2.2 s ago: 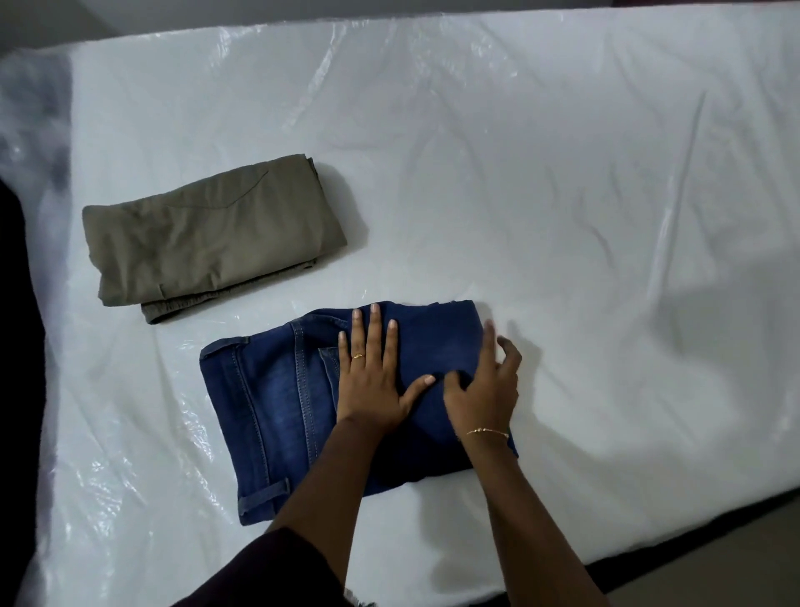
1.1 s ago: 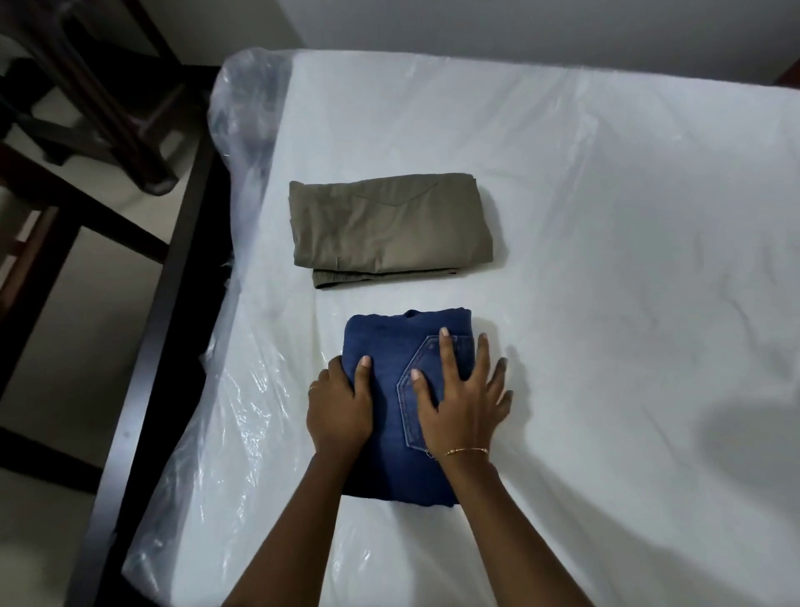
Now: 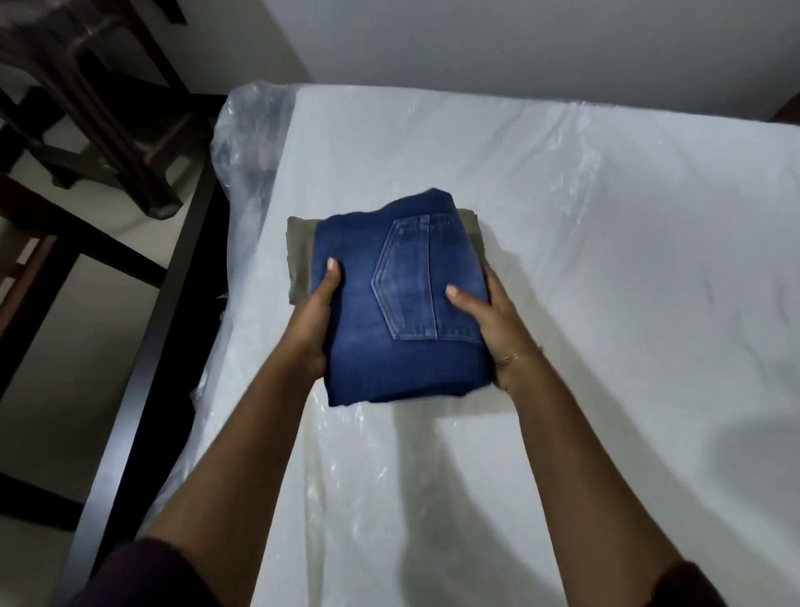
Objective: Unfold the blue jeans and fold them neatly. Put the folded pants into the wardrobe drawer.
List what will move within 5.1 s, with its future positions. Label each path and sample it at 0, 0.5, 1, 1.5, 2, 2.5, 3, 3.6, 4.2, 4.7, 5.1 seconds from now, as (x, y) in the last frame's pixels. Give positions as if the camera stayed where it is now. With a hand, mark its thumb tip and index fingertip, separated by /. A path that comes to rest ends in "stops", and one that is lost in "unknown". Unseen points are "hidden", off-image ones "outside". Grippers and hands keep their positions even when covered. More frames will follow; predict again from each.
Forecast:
blue jeans: (400, 300) (387, 256) (393, 259) (392, 246) (390, 258) (394, 258) (394, 258) hidden hidden hidden hidden
left hand: (339, 250)/(362, 263) (350, 218)/(352, 243) (371, 223)/(369, 247) (378, 252)/(390, 259) (389, 240)/(363, 202) (398, 248)/(362, 210) (445, 208)/(423, 135) unknown
right hand: (443, 280)/(458, 249) (437, 244)/(442, 210) (440, 243)/(447, 214) (434, 236)/(457, 207) (405, 268)/(420, 232) (401, 269)/(415, 232) (479, 219)/(492, 164) unknown

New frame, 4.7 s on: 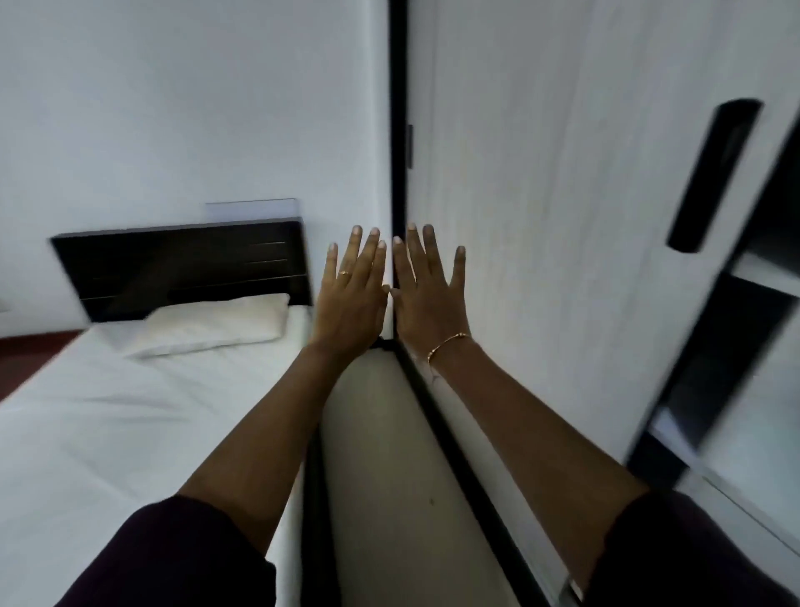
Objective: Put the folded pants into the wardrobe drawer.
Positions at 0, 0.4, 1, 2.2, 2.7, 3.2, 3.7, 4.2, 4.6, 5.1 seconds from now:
left hand: (380, 289)/(374, 249) (633, 515)/(641, 455) outside outside outside outside outside outside outside outside
right hand: (399, 294)/(405, 257) (660, 559)/(670, 484) outside outside outside outside outside outside outside outside

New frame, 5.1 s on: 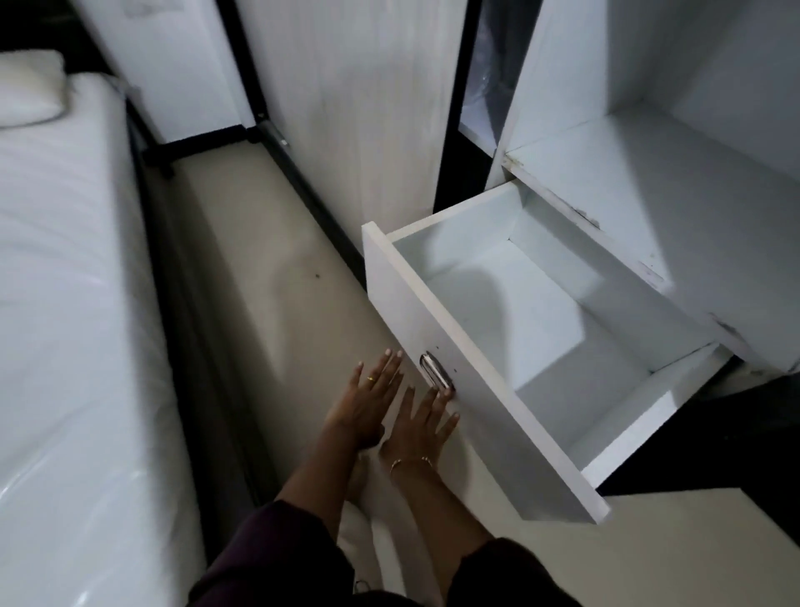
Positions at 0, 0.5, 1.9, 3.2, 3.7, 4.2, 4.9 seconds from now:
blue jeans: hidden outside outside outside outside (530, 399) (543, 307)
olive green folded pants: hidden outside outside outside outside (534, 525) (522, 333)
left hand: (381, 420)/(398, 365) (234, 557)/(212, 475) outside outside outside (438, 376)/(464, 385) (506, 310)/(519, 306)
right hand: (383, 448)/(415, 389) (300, 513)/(285, 430) outside outside outside/(22, 570) (592, 317)/(556, 330) (586, 311)/(570, 296)

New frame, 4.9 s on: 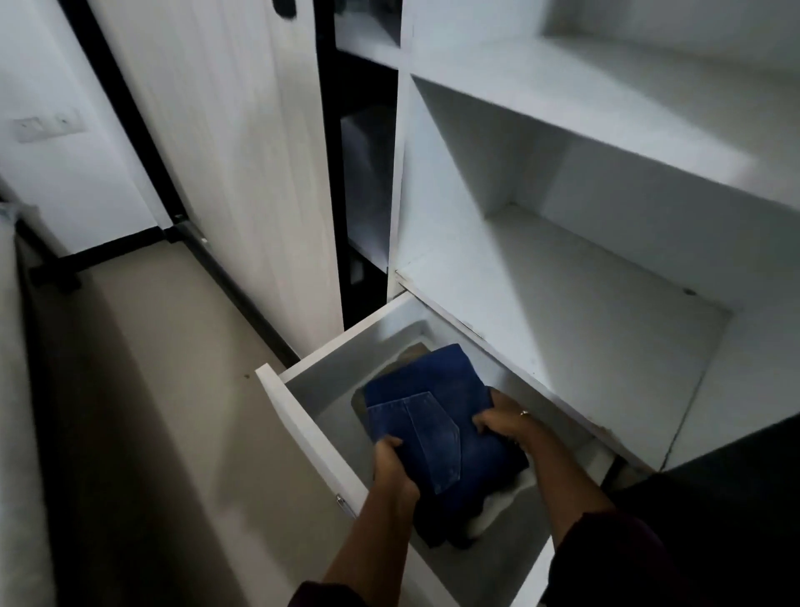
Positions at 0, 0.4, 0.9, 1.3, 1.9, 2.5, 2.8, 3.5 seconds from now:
blue jeans: (442, 432) (440, 461) (435, 455) (440, 443) (440, 443) (440, 443) (440, 443) hidden
olive green folded pants: (435, 451) (433, 483) (425, 471) (434, 460) (434, 460) (434, 460) hidden hidden
white wardrobe drawer: (431, 451) (431, 451) (431, 451) (431, 451) (421, 446) (451, 431) (463, 420) (471, 427)
left hand: (408, 441)/(421, 434) (401, 438)/(417, 447) (420, 428)/(391, 402) (416, 466)/(413, 456) (390, 504)/(405, 451) (460, 457)/(472, 393) (467, 417)/(476, 371) (465, 420)/(474, 359)
right hand: (483, 428)/(469, 413) (469, 447)/(467, 423) (459, 438)/(473, 401) (434, 490)/(454, 453) (391, 527)/(417, 484) (453, 460)/(475, 414) (513, 442)/(525, 383) (458, 457)/(503, 405)

